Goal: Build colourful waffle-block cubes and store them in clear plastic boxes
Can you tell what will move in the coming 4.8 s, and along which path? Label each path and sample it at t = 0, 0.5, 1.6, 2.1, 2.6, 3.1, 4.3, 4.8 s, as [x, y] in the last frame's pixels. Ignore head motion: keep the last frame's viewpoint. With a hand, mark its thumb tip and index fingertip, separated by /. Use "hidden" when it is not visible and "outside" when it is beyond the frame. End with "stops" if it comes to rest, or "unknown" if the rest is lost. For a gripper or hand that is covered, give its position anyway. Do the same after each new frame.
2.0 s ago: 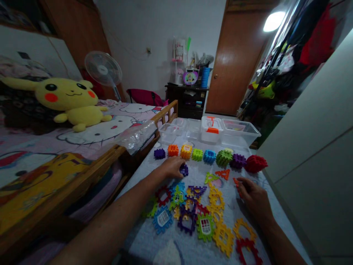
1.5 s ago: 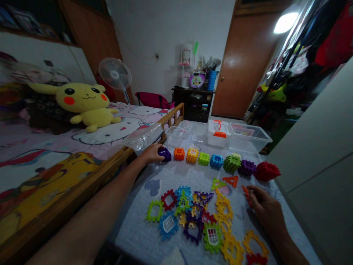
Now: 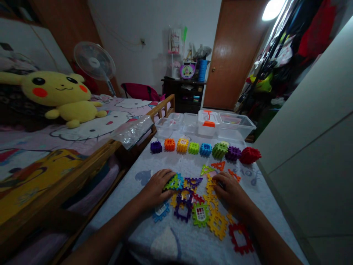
light blue square waffle tile: [177, 180] [177, 174] [170, 165] hidden hidden hidden [169, 166] [169, 166]
light blue square waffle tile: [176, 184] [179, 178] [178, 177] [178, 177] [179, 176] [180, 175] [172, 180] [172, 180]
lime green triangle tile: [173, 182] [172, 169] [178, 158] [178, 159] [194, 168] [194, 172] stops
yellow square frame tile: [211, 187] [215, 185] [216, 180] stops
left hand: [174, 192]/[177, 175] [174, 174]/[177, 169] [165, 176]/[170, 172] [179, 163]/[178, 157] [188, 171]/[194, 168] [178, 183]/[184, 168] [167, 172]/[171, 160] [164, 173]/[172, 159]
right hand: [215, 185]/[212, 184] [220, 181]/[219, 182] [222, 175]/[220, 175] [224, 176]/[223, 176] [223, 177]/[222, 176] stops

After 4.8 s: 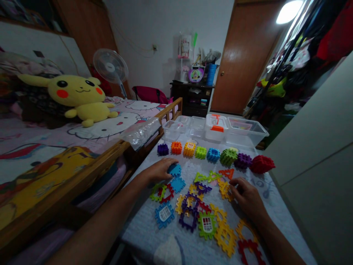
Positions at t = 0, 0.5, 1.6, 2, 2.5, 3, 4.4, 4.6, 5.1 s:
light blue square waffle tile: [175, 169] [176, 170] [216, 151] stops
light blue tile with white window: [164, 214] [164, 214] [164, 214] [164, 214] [164, 214] [164, 214] [164, 214] [164, 214] [171, 199]
red square frame tile: [166, 193] [166, 193] [166, 193] [166, 193] [166, 193] [166, 193] [169, 179] stops
lime green square frame tile: [158, 193] [158, 193] hidden hidden hidden [161, 192] [163, 179] [161, 174] [155, 176]
left hand: [170, 177]/[179, 163] [172, 176]/[181, 163] [212, 155]/[218, 147] [211, 155]/[219, 148] [208, 152]/[216, 140] [169, 189]/[176, 178] [165, 176]/[171, 168] [165, 174]/[170, 169] [177, 191]/[180, 188]

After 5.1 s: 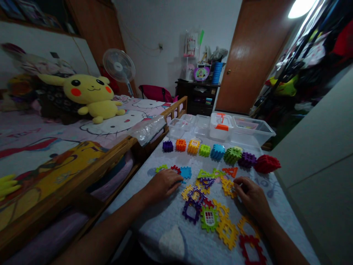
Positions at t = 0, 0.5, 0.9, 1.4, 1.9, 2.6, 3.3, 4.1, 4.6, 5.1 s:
light blue square waffle tile: [186, 173] [186, 173] [186, 173] [188, 172] [194, 162] [192, 165] [181, 180] [184, 178] [190, 166] [189, 165]
light blue tile with white window: [179, 187] [180, 182] [179, 180] [179, 180] [179, 180] [179, 180] [179, 183] [183, 181] [190, 169] [190, 168]
left hand: [181, 185]/[184, 183] [182, 175]/[186, 174] [177, 183]/[184, 173] [188, 177]/[188, 167] [195, 162]/[197, 162] [191, 170]/[193, 160] [175, 187]/[188, 178] [178, 180]/[188, 177] [184, 171]/[194, 156] [170, 159]/[175, 156]
right hand: [236, 185]/[234, 186] [236, 185]/[234, 186] [235, 185]/[234, 187] [236, 185]/[234, 187] [236, 185]/[234, 186] [236, 185]/[234, 187] [235, 185]/[234, 187] [236, 185]/[235, 186] [237, 184]/[235, 185] [190, 172]/[190, 159]

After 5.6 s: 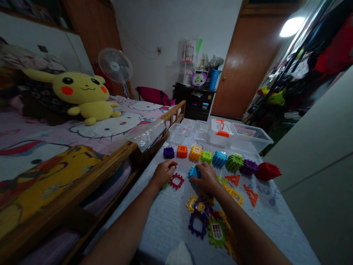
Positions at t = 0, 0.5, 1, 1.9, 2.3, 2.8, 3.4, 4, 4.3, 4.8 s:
light blue square waffle tile: [194, 172] [193, 173] [222, 150] [222, 154] stops
light blue tile with white window: [194, 174] [193, 175] [222, 152] hidden hidden hidden hidden hidden hidden hidden
red square frame tile: [176, 181] [176, 181] [176, 181] [176, 180] [184, 173] [196, 173] [265, 163] [268, 167] [269, 168] [273, 169]
lime green square frame tile: [165, 184] [165, 185] [166, 183] [166, 182] [170, 180] [175, 179] [179, 177] [180, 175] [181, 175] [186, 177]
left hand: [175, 167]/[179, 165] [175, 166]/[178, 165] [174, 166]/[177, 165] [167, 167]/[170, 166] [171, 167]/[176, 167] [180, 177]/[179, 168] [179, 181]/[184, 171] [182, 180]/[183, 170] [183, 180]/[184, 170] [187, 182]/[189, 172]
right hand: [192, 178]/[195, 170] [190, 178]/[195, 172] [220, 155]/[221, 146] [179, 189]/[179, 178] [188, 174]/[186, 177] [195, 179]/[195, 170] [261, 167]/[257, 156] [272, 172]/[267, 162] [267, 179]/[263, 166] [235, 202]/[231, 189]

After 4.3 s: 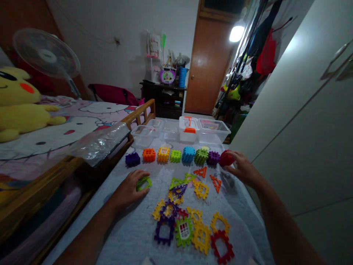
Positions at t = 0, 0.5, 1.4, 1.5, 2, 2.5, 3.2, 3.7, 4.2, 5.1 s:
lime green triangle tile: [176, 183] [176, 183] [176, 183] [176, 183] [176, 183] [169, 175] hidden hidden hidden hidden
purple triangle tile: [179, 191] [179, 191] [179, 191] [181, 189] [183, 182] [182, 183] [182, 183] [181, 182] [174, 180] [174, 180]
yellow square frame tile: [201, 190] [200, 188] [206, 185] [207, 185] hidden hidden hidden hidden hidden hidden
yellow triangle tile: [196, 183] [196, 183] [196, 183] [196, 183] [192, 186] hidden hidden [189, 187] stops
yellow tile with white window: [175, 197] [175, 197] [175, 197] [175, 197] [175, 197] [175, 197] [187, 187] [200, 186] [199, 184] [197, 186]
left hand: [149, 187]/[150, 176] [154, 188]/[156, 176] [177, 199]/[180, 180] [180, 198]/[183, 180] [177, 189]/[178, 181] [169, 179]/[171, 170] [178, 187]/[181, 178] [178, 187]/[179, 182] [172, 185]/[172, 183] [173, 185]/[175, 179]
right hand: [225, 166]/[223, 155] [202, 194]/[198, 183] [210, 184]/[204, 177] [211, 184]/[205, 178] [200, 186]/[196, 186] [192, 193]/[186, 189] [195, 183]/[190, 184] [208, 183]/[206, 183] [197, 188]/[200, 180] [195, 192]/[196, 177]

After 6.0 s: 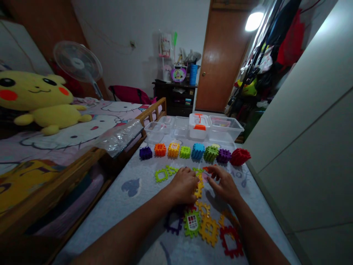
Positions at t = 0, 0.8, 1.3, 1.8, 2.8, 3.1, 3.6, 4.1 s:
yellow tile with white window: [199, 185] [185, 171] [176, 145] stops
yellow square waffle tile: [168, 202] [168, 202] [168, 202] [168, 202] [168, 202] [168, 202] [171, 199] [177, 182]
purple tile with white window: [179, 201] [179, 201] [179, 201] [179, 201] [179, 201] [179, 201] [182, 197] [185, 183]
left hand: [196, 197]/[196, 188] [183, 178]/[185, 166] [173, 151]/[177, 142] [171, 155]/[178, 142] [174, 154]/[180, 140] [172, 182]/[180, 178] [168, 208]/[179, 191] [175, 178]/[173, 187]
right hand: [209, 177]/[206, 171] [207, 184]/[201, 183] [206, 186]/[200, 182] [206, 186]/[200, 182] [206, 186]/[200, 182] [207, 186]/[202, 184] [207, 186]/[203, 181] [205, 212]/[202, 210]

